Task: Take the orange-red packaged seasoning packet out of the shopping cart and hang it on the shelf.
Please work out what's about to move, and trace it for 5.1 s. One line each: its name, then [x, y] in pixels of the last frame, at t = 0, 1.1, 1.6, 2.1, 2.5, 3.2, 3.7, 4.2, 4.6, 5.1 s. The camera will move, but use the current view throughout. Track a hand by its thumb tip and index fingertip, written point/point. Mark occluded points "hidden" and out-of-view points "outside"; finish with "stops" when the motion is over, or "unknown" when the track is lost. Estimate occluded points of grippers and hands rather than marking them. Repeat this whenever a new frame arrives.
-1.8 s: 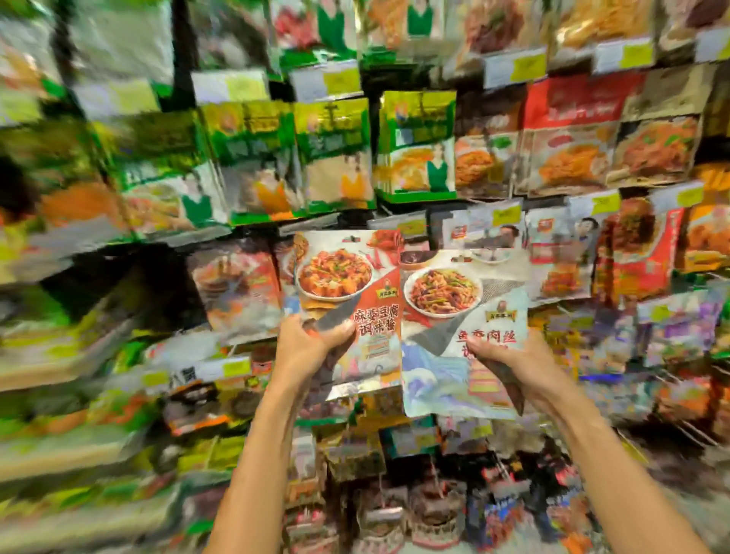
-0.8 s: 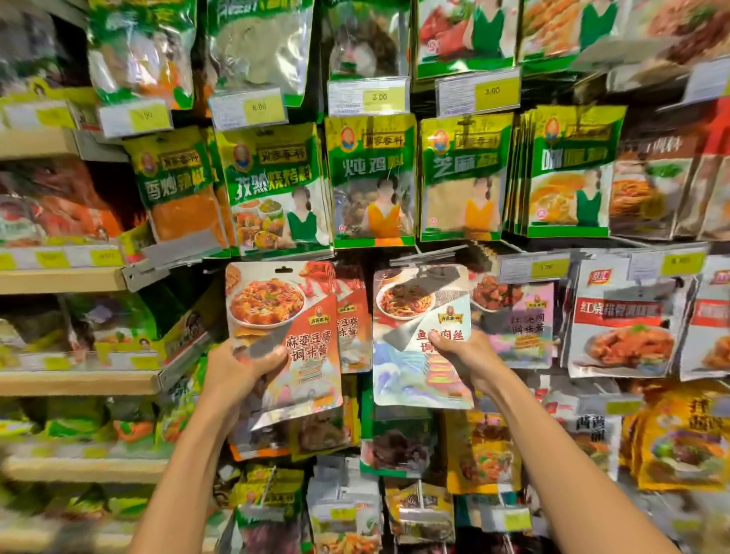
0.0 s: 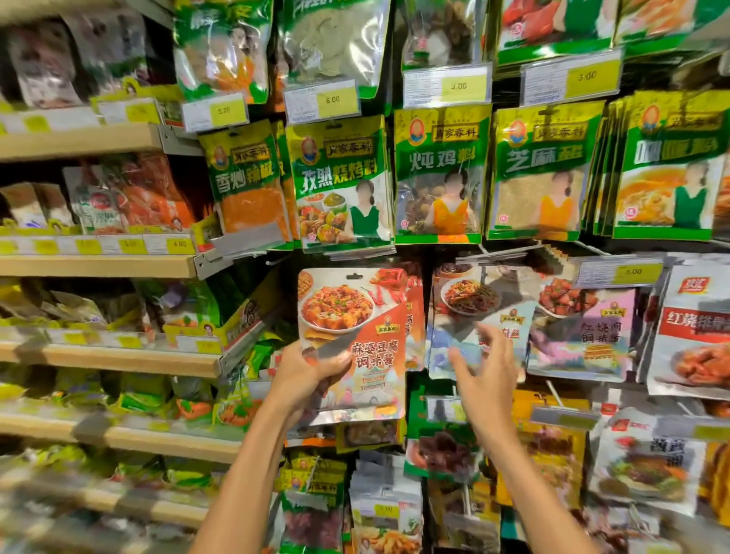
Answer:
orange-red seasoning packet: [352, 343] [389, 327] [393, 330] [392, 321] [389, 317] [376, 315] stops
left hand: [353, 357]/[341, 358] [285, 117]/[283, 88] [325, 112]/[319, 73] [324, 110]/[319, 73] [324, 112]/[319, 72] [441, 336]/[453, 341] outside outside outside outside
right hand: [450, 346]/[468, 326] [390, 318]/[391, 320] [396, 320]/[396, 321] [399, 308]/[400, 311] [400, 302]/[408, 314] [528, 433]/[509, 430] outside unknown

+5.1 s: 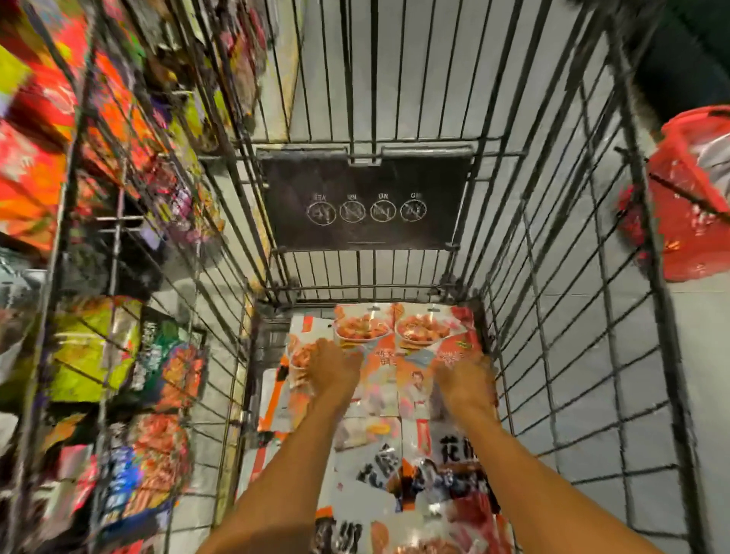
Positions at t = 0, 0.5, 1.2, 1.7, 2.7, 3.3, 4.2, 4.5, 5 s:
orange-red seasoning packet: [433, 354] [423, 363] [411, 360] [407, 359] hidden hidden hidden hidden hidden
orange-red seasoning packet: [365, 354] [339, 372] [341, 373] [312, 371] hidden hidden hidden hidden hidden
left hand: [362, 348]/[331, 346] [333, 382]/[328, 374] [354, 365]/[337, 355] [322, 367]/[312, 363] unknown
right hand: [438, 358]/[466, 361] [412, 375]/[466, 365] [406, 370]/[427, 364] [399, 381]/[410, 365] unknown

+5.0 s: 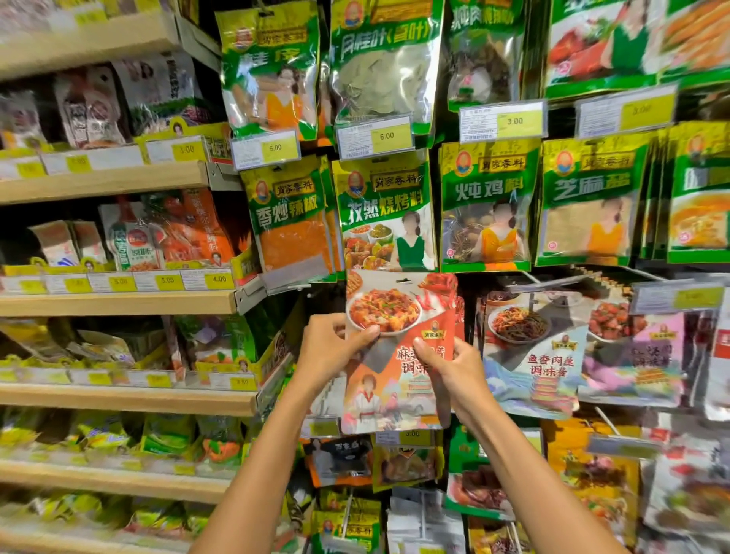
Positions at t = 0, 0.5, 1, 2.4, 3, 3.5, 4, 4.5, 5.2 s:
orange-red seasoning packet: [397, 351] [426, 364] [426, 359] [423, 355] [422, 355] [422, 359] [417, 352] [417, 352] hidden
left hand: [377, 329]/[373, 335] [345, 148]/[337, 119] [383, 143]/[373, 110] [379, 145]/[371, 110] [380, 146]/[371, 111] [379, 146]/[371, 107] [409, 209]/[413, 184] outside outside
right hand: [411, 342]/[416, 343] [438, 355]/[443, 360] [437, 349]/[442, 353] [440, 347]/[443, 349] [435, 342]/[437, 349] [437, 349]/[445, 355] [508, 344]/[508, 336] outside unknown

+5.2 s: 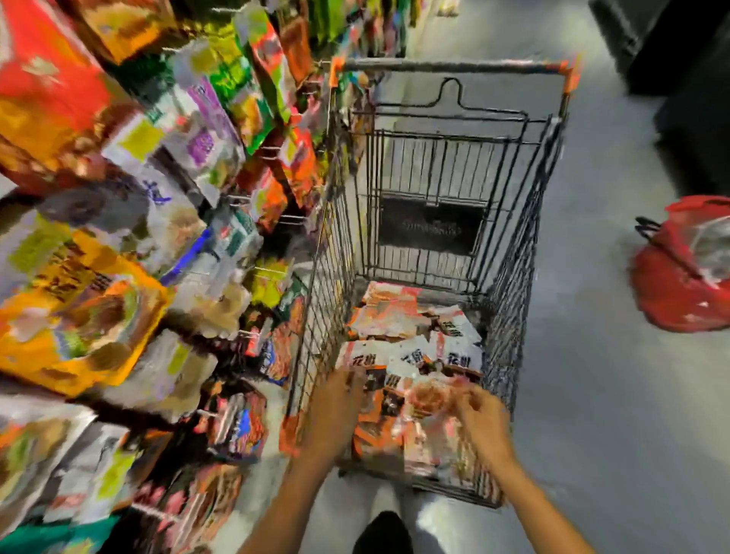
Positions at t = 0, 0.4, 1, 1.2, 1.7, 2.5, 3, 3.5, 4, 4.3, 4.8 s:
orange-red seasoning packet: [386, 311] [386, 311] [386, 311] [389, 309] [432, 312] [436, 296] [460, 241] [361, 238] hidden hidden hidden
black-white-orange peppercorn packet: hidden hidden hidden hidden [388, 308] [382, 284] [356, 235] [21, 345] hidden hidden hidden
left hand: [360, 369]/[365, 379] [369, 306]/[371, 312] [360, 313]/[361, 310] [366, 315]/[362, 308] [381, 306]/[364, 299] [381, 287]/[375, 282] [351, 245]/[337, 239] [39, 357]/outside unknown
right hand: [457, 397]/[445, 399] [430, 319]/[426, 331] [397, 319]/[421, 317] [404, 316]/[410, 322] [450, 340]/[449, 332] [438, 304]/[440, 302] [460, 243]/[470, 244] [372, 254]/[370, 233] unknown

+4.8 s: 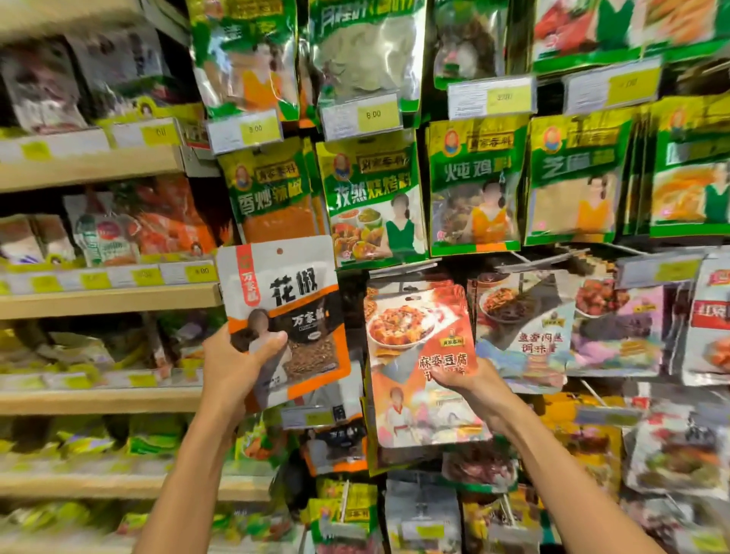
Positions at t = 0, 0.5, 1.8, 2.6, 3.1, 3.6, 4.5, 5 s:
orange-red seasoning packet: [424, 363] [417, 348] [397, 337] [397, 337] [397, 337] [397, 337] hidden hidden
black-white-orange peppercorn packet: [285, 319] [286, 327] [292, 358] [301, 337] [320, 318] [303, 311] hidden hidden
left hand: [284, 330]/[267, 324] [285, 338]/[265, 326] [196, 301]/[198, 291] [210, 295]/[208, 278] [208, 300]/[204, 277] [228, 333]/[230, 314] outside outside
right hand: [429, 372]/[427, 358] [419, 352]/[421, 346] [312, 355]/[314, 356] [319, 331]/[320, 331] [332, 309]/[352, 312] [333, 344]/[339, 340] outside unknown

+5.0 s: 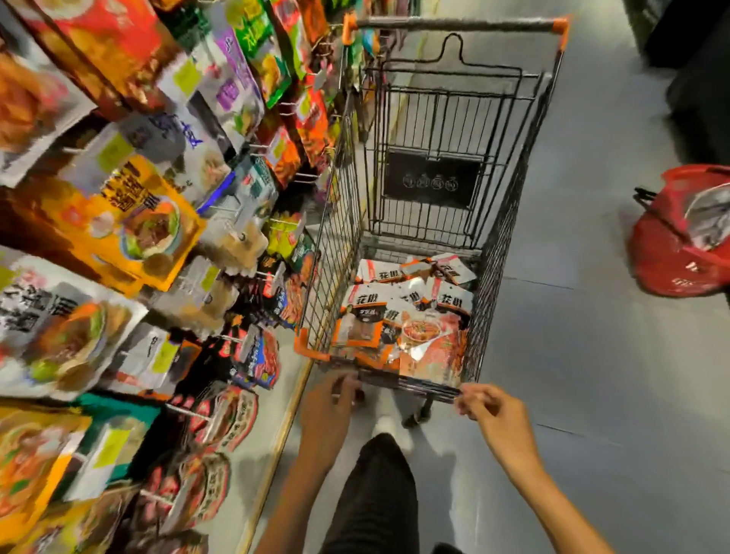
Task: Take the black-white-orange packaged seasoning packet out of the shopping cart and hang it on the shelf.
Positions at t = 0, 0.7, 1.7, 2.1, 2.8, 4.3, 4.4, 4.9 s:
orange-red seasoning packet: [430, 345] [430, 345] [426, 349] [430, 318] [332, 204] hidden hidden hidden
black-white-orange peppercorn packet: [365, 314] [365, 314] [377, 310] [373, 294] [192, 238] hidden hidden hidden
left hand: [351, 377]/[360, 375] [358, 308]/[351, 308] [378, 313]/[361, 304] [373, 299]/[367, 298] [191, 245]/[168, 281] unknown
right hand: [468, 399]/[457, 396] [430, 350]/[444, 341] [424, 353]/[435, 356] [429, 324]/[433, 327] [340, 203]/[339, 204] unknown

